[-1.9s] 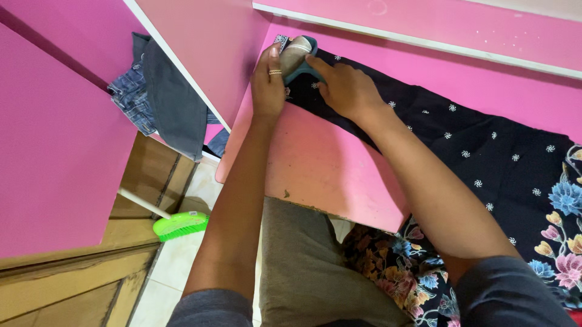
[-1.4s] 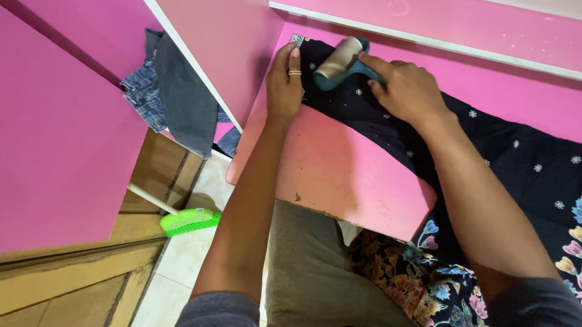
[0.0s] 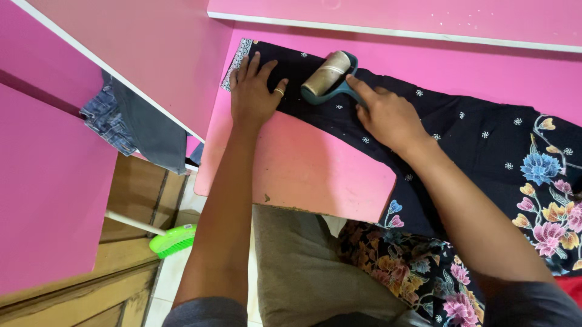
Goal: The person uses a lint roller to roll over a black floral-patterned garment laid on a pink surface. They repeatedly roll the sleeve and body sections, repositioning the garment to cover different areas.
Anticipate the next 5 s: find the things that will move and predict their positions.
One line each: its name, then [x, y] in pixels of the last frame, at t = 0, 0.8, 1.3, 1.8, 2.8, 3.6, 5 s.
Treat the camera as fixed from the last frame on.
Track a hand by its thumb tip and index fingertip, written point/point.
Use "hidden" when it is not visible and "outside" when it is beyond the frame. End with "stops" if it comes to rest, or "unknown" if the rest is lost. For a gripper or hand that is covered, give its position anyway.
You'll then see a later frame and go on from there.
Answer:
teal-handled lint roller: [334, 80] [378, 78] [425, 119] [330, 98] [350, 117] [359, 122] [345, 114]
right hand: [358, 109]/[351, 75] [405, 108]/[397, 72] [462, 141]/[452, 109] [361, 124]/[346, 90] [379, 146]/[367, 113] [390, 146]/[376, 116] [374, 144]/[362, 110]

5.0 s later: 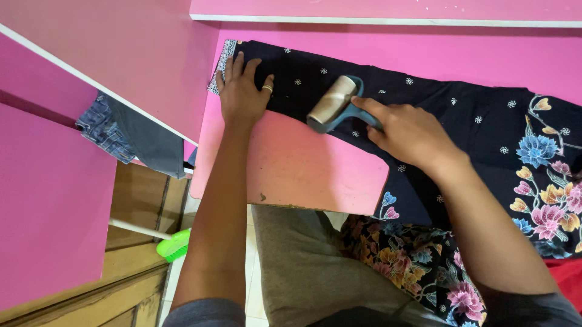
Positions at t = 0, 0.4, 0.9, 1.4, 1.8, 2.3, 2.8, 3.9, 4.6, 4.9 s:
teal-handled lint roller: [340, 105] [345, 109] [352, 113] [360, 117] [377, 127] [351, 112] [386, 133] [360, 124] [316, 94] [304, 85]
left hand: [271, 79]/[258, 60] [270, 79]/[258, 61] [270, 79]/[258, 62] [269, 79]/[256, 61] [268, 78]/[255, 60] [264, 78]/[253, 60] stops
right hand: [371, 134]/[357, 100] [374, 136]/[359, 102] [381, 140]/[368, 106] [394, 140]/[380, 110] [417, 153]/[399, 122] [379, 143]/[367, 108] [415, 163]/[402, 127] [383, 157]/[375, 121] [344, 116]/[328, 84] [334, 109]/[315, 75]

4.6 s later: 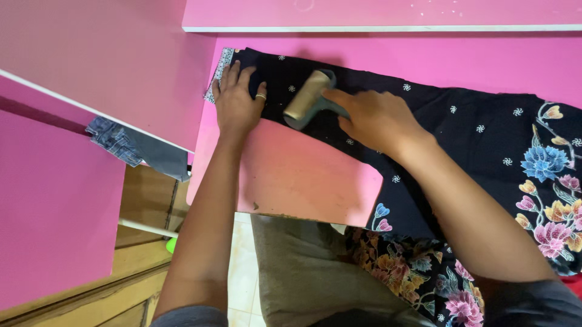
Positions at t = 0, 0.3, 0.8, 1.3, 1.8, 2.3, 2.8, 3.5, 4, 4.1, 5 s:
teal-handled lint roller: [315, 99] [303, 91] [293, 86] [306, 92] [307, 91] [293, 84] [301, 66] [319, 62] [308, 63] [300, 65] [295, 71]
left hand: [264, 87]/[253, 68] [263, 84]/[251, 65] [262, 85]/[251, 66] [261, 83]/[251, 64] [259, 82]/[251, 63] [260, 82]/[250, 64] [258, 83]/[249, 63] [258, 82]/[246, 63] [251, 81]/[245, 62] stops
right hand: [343, 120]/[327, 88] [333, 114]/[314, 80] [324, 106]/[303, 74] [337, 106]/[316, 79] [339, 107]/[319, 80] [322, 106]/[303, 68] [356, 67]/[343, 49] [361, 52]/[355, 42] [353, 60]/[345, 49] [345, 66]/[339, 53] [316, 90]/[311, 63]

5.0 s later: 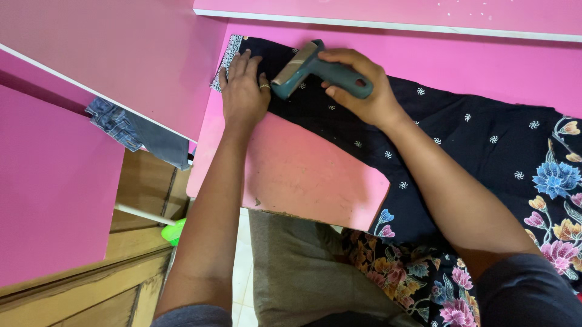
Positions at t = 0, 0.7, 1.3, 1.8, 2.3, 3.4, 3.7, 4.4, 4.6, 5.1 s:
teal-handled lint roller: [308, 69] [316, 84] [326, 100] [321, 94] [336, 99] [348, 99] [340, 95] [362, 104] [349, 101] [339, 101]
left hand: [261, 78]/[258, 58] [262, 77]/[258, 57] [262, 77]/[260, 58] [263, 77]/[260, 59] [265, 78]/[260, 60] [271, 79]/[260, 60] [293, 90]/[282, 61] [290, 92]/[283, 67] [288, 90]/[282, 67] [284, 89]/[282, 67]
right hand: [329, 90]/[325, 63] [326, 98]/[330, 84] [337, 94]/[338, 85] [333, 94]/[334, 84] [356, 107]/[354, 97] [381, 99]/[379, 93] [377, 101]/[375, 91] [381, 101]/[381, 97] [379, 104]/[378, 96] [371, 109]/[371, 99]

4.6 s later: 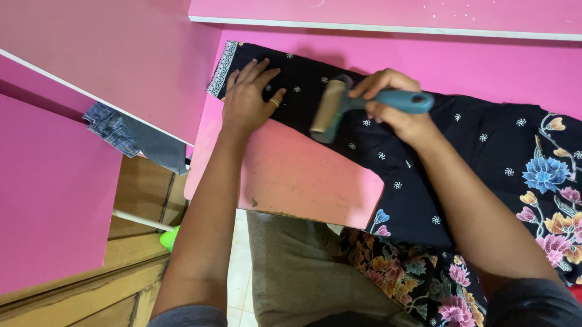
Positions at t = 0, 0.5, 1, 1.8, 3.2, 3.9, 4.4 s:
teal-handled lint roller: [345, 104] [335, 105] [331, 104] [345, 109] [340, 109] [318, 113] [300, 115]
left hand: [282, 94]/[276, 70] [279, 92]/[276, 71] [277, 91]/[274, 71] [274, 89]/[273, 71] [273, 89]/[272, 72] [312, 152]/[300, 127] [316, 165]/[310, 149]
right hand: [374, 107]/[373, 99] [367, 112]/[366, 102] [358, 113]/[360, 104] [364, 110]/[367, 105] [360, 112]/[363, 107] [313, 139]/[322, 121] [310, 159]/[294, 141]

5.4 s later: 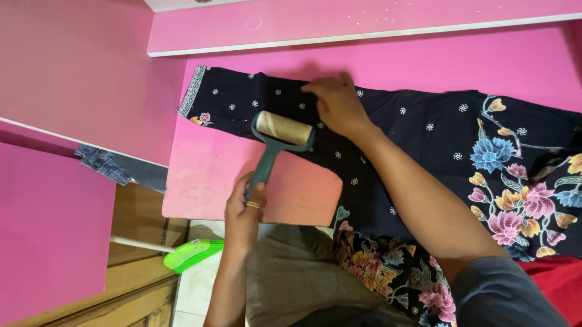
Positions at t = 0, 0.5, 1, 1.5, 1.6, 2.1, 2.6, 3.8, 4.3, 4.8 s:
teal-handled lint roller: [277, 143] [305, 84] [252, 142] [261, 96] [255, 116] [254, 115] [293, 127] [288, 109] [339, 133] [359, 146]
left hand: [260, 186]/[262, 175] [292, 122]/[298, 130] [235, 184]/[246, 187] [252, 128]/[257, 139] [240, 153]/[248, 150] [241, 152]/[249, 151] [305, 183]/[302, 174] [262, 106]/[267, 87] [278, 125]/[265, 89] [272, 111]/[265, 85]
right hand: [323, 101]/[307, 90] [357, 72]/[344, 62] [337, 88]/[325, 85] [338, 85]/[329, 82] [338, 84]/[329, 82] [331, 83]/[324, 83] [325, 183]/[319, 171] [309, 130]/[302, 104] [363, 152]/[359, 127] [386, 177]/[380, 146]

